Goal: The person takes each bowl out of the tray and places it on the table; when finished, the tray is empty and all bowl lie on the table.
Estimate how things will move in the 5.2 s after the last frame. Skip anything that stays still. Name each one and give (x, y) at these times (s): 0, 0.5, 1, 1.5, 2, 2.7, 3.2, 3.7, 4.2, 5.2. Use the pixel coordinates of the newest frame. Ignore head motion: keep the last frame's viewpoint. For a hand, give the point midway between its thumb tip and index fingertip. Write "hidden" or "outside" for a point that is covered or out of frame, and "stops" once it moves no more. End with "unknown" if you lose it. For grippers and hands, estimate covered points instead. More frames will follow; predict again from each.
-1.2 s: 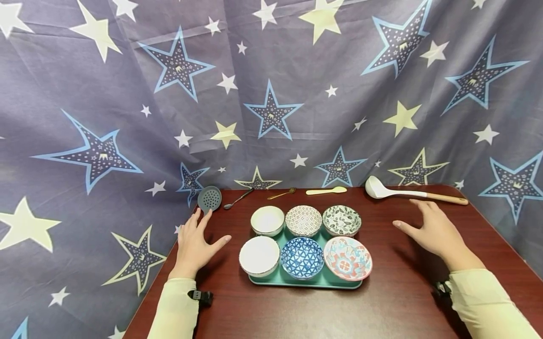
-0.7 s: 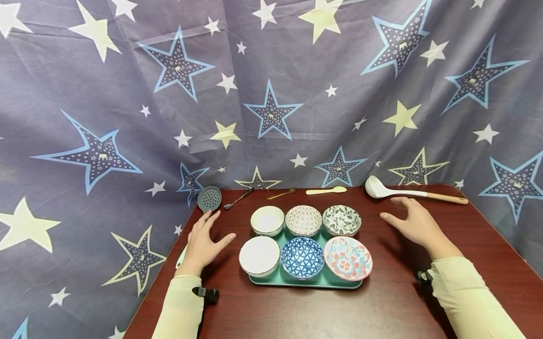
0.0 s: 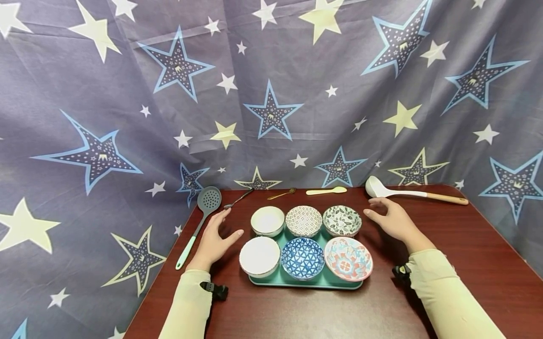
green leaf-patterned bowl: (342, 222) (342, 222) (342, 222) (342, 222) (342, 222) (343, 219) (350, 213) (360, 212) (367, 214) (371, 220)
left hand: (232, 219) (236, 219) (243, 218) (248, 219) stops
right hand: (360, 205) (356, 208) (350, 213) (348, 213) (348, 214) (351, 211) (358, 206) (369, 205) (376, 207) (378, 214)

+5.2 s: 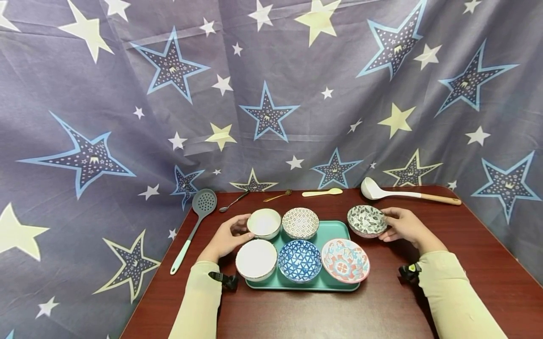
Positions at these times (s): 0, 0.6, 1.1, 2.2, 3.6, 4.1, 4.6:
right hand: (374, 215) (373, 216) (373, 216) (373, 200) (313, 205) (306, 211) (305, 213)

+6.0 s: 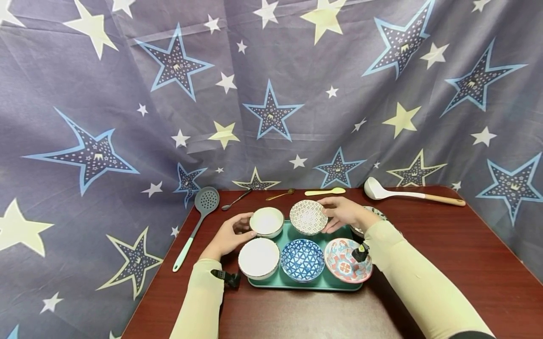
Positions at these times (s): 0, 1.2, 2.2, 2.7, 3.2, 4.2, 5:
brown lattice-patterned bowl: (309, 218) (332, 207) (367, 199) (387, 204) (397, 205) (415, 213) (413, 222)
right hand: (314, 206) (338, 199) (375, 195) (394, 202) (404, 206) (423, 214) (421, 220)

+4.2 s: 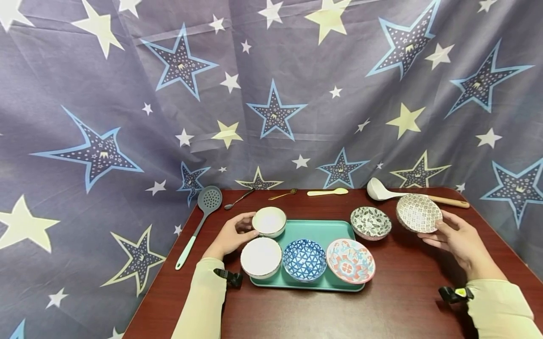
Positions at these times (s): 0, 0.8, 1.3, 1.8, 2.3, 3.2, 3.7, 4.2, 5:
brown lattice-patterned bowl: (418, 214) (416, 223) stops
right hand: (426, 215) (424, 222) (421, 221) (420, 220) (420, 221) (415, 195) (380, 190) (348, 188) (316, 189)

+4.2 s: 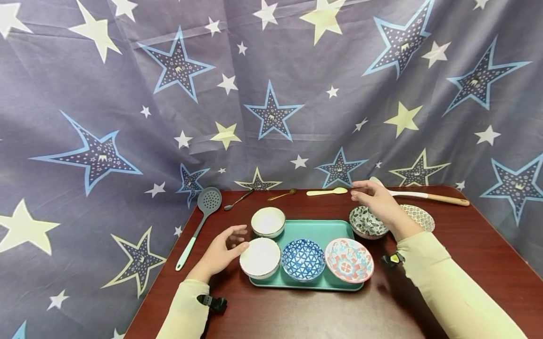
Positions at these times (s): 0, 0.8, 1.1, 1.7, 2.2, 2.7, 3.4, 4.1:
left hand: (242, 234) (246, 255) stops
right hand: (346, 188) (314, 189) (307, 191) (293, 197) (285, 203) (278, 204) (274, 210) (272, 212)

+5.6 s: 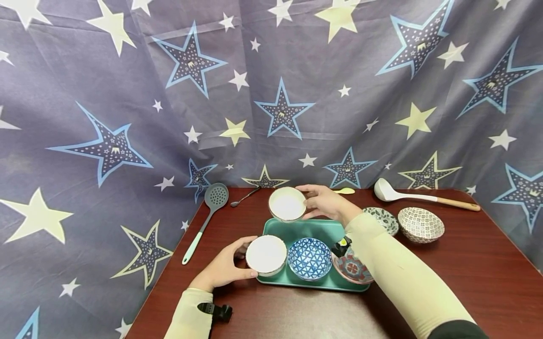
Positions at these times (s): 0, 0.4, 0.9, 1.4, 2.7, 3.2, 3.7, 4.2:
cream bowl with dark rim: (288, 204) (294, 202) (309, 200) (333, 198) (398, 200) (424, 201) (449, 206) (460, 212)
right hand: (294, 196) (301, 194) (317, 193) (341, 191) (408, 197) (436, 201) (462, 206) (474, 215)

